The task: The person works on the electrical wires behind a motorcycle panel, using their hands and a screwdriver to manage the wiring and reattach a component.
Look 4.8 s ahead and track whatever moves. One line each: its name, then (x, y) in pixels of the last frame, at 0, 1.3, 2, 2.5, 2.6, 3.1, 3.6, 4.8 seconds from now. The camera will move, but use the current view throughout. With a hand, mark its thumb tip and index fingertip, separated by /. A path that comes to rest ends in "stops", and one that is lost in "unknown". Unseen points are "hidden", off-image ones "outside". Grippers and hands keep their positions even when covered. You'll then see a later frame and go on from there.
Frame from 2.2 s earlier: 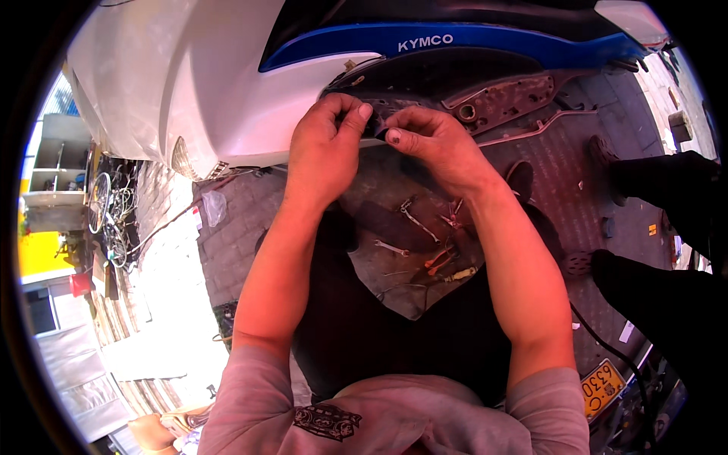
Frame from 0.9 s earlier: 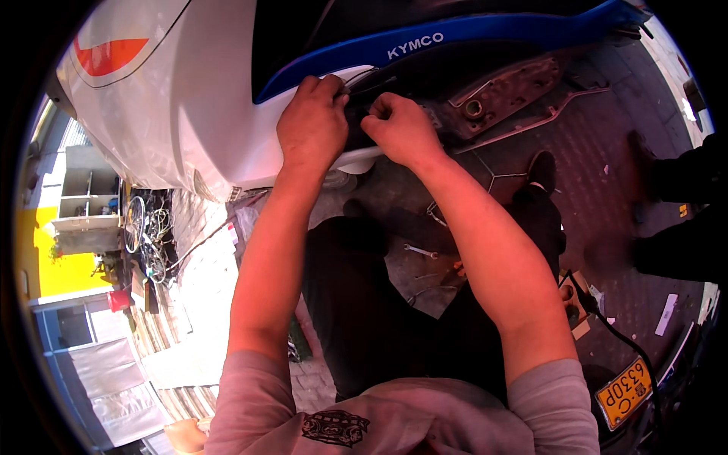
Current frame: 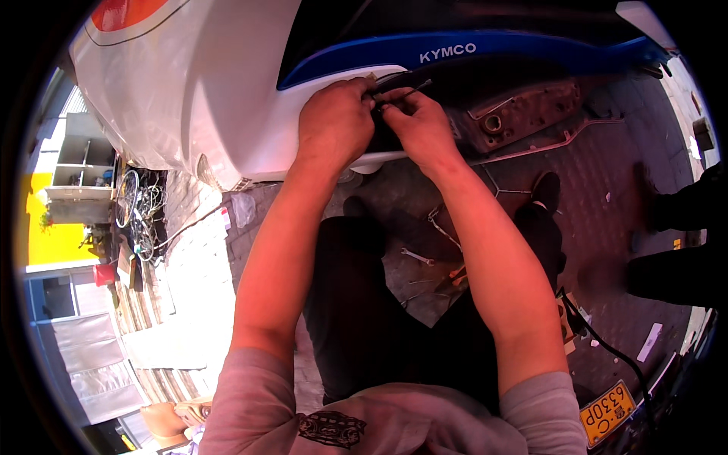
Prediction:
roll of black electrical tape: (386, 115) (391, 113) (389, 118) (388, 119) (386, 119) (386, 118) (421, 98) (385, 109)
left hand: (367, 99)/(366, 84) (376, 106)/(366, 106) (373, 104)/(373, 95) (377, 110)/(371, 102) (373, 111)/(369, 100) (369, 114)/(364, 106) (368, 115)/(366, 102) (357, 98)/(354, 92)
right hand: (385, 109)/(382, 102) (393, 102)/(385, 100) (391, 122)/(389, 108) (392, 111)/(393, 103) (391, 107)/(392, 101) (386, 112)/(388, 104) (405, 97)/(414, 82) (396, 121)/(391, 110)

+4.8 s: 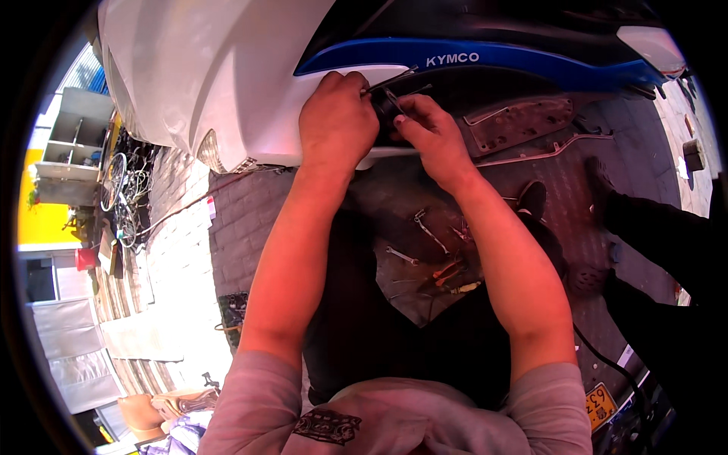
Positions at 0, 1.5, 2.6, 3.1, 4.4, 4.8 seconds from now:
roll of black electrical tape: (389, 107) (399, 102) (405, 97) (381, 101) (392, 124) (381, 82)
left hand: (363, 94)/(360, 89) (371, 104)/(366, 93) (361, 99)/(364, 85) (355, 91)/(358, 70) (370, 101)/(365, 92) (371, 105)/(364, 97)
right hand: (398, 119)/(394, 109) (397, 122)/(402, 107) (413, 86)/(404, 86) (389, 89)/(386, 86) (387, 112)/(386, 114) (401, 72)/(385, 82)

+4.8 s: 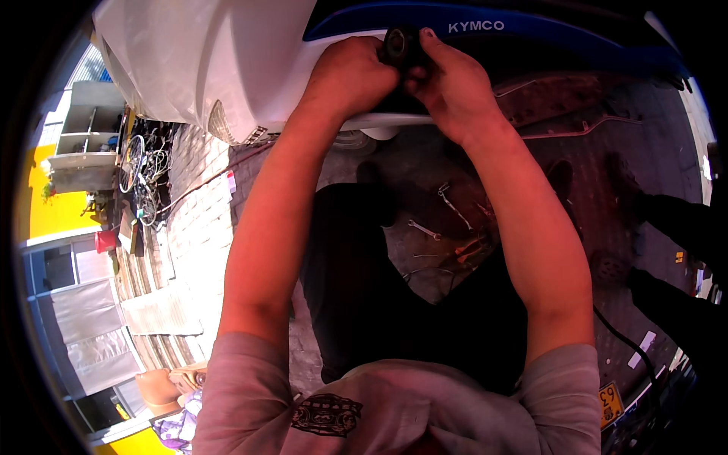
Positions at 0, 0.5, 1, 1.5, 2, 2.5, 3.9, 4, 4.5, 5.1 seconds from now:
roll of black electrical tape: (399, 45) (398, 47) (406, 49) (410, 65) (393, 64) (398, 61) (401, 46) (397, 43) (417, 56) (410, 90)
thin black wire bundle with connector: (395, 63) (388, 66) (393, 65) (390, 52) (408, 49) hidden (413, 46) (410, 47) (393, 54) (410, 58)
left hand: (390, 70)/(383, 63) (386, 64)/(376, 52) (383, 67)/(381, 44) (382, 55)/(373, 49) (392, 70)/(387, 51) (409, 83)/(389, 47) (391, 43)/(382, 45) (392, 56)/(381, 48) (382, 55)/(379, 47) (397, 70)/(391, 51)
right hand: (420, 35)/(404, 46) (403, 72)/(405, 42) (409, 71)/(411, 53) (398, 79)/(407, 68) (412, 56)/(402, 67) (419, 44)/(409, 48) (408, 62)/(410, 49) (404, 66)/(407, 45) (404, 71)/(416, 62) (418, 57)/(403, 75)

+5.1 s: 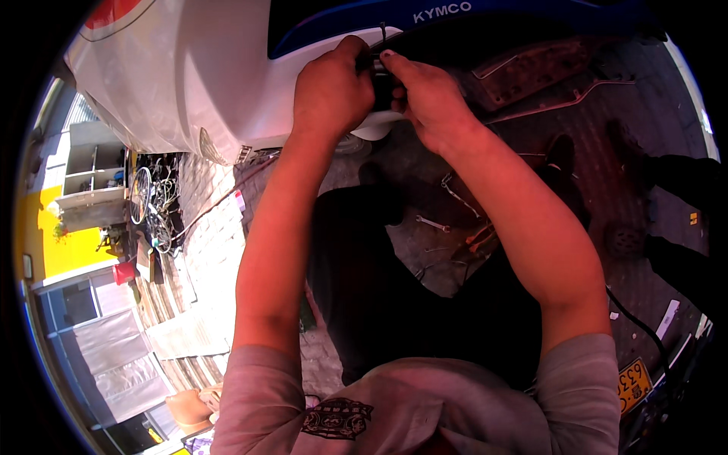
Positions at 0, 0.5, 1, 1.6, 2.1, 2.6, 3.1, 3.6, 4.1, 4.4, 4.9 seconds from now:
roll of black electrical tape: (383, 86) (380, 70) (347, 40) (373, 40) (387, 55) (371, 79) (370, 68) (338, 57) (349, 56) (352, 51) (352, 49)
thin black wire bundle with connector: (379, 56) (389, 34) (386, 40) (371, 52) (374, 49) (368, 51) (366, 56) (364, 61) (362, 57) (360, 61) (357, 68)
left hand: (369, 70)/(361, 52) (391, 92)/(372, 51) (375, 41)/(358, 46) (366, 51)/(357, 45) (364, 58)/(358, 51) (360, 58)/(356, 52) (388, 83)/(365, 46) (361, 71)/(346, 41) (347, 61)/(346, 26) (351, 76)/(356, 50) (352, 69)/(347, 56)
right hand: (385, 53)/(376, 73) (383, 36)/(383, 57) (388, 40)/(379, 49) (373, 62)/(384, 54) (381, 69)/(387, 51) (369, 84)/(372, 62) (379, 47)/(378, 41) (376, 57)/(374, 54) (378, 64)/(372, 56) (374, 76)/(358, 66) (368, 72)/(364, 55)

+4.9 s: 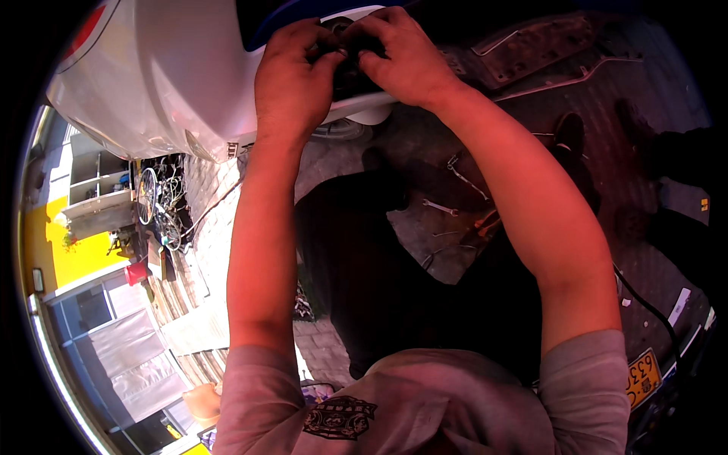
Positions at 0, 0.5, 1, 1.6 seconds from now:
roll of black electrical tape: (338, 31) (350, 70) (351, 59) (362, 116)
thin black wire bundle with connector: (345, 50) (337, 37) (340, 35) (348, 31)
left hand: (339, 51)/(332, 38) (338, 35)/(322, 37) (341, 40)/(330, 45) (349, 30)/(333, 38)
right hand: (357, 53)/(352, 36) (352, 80)/(346, 49) (350, 64)/(355, 44) (360, 106)/(361, 100)

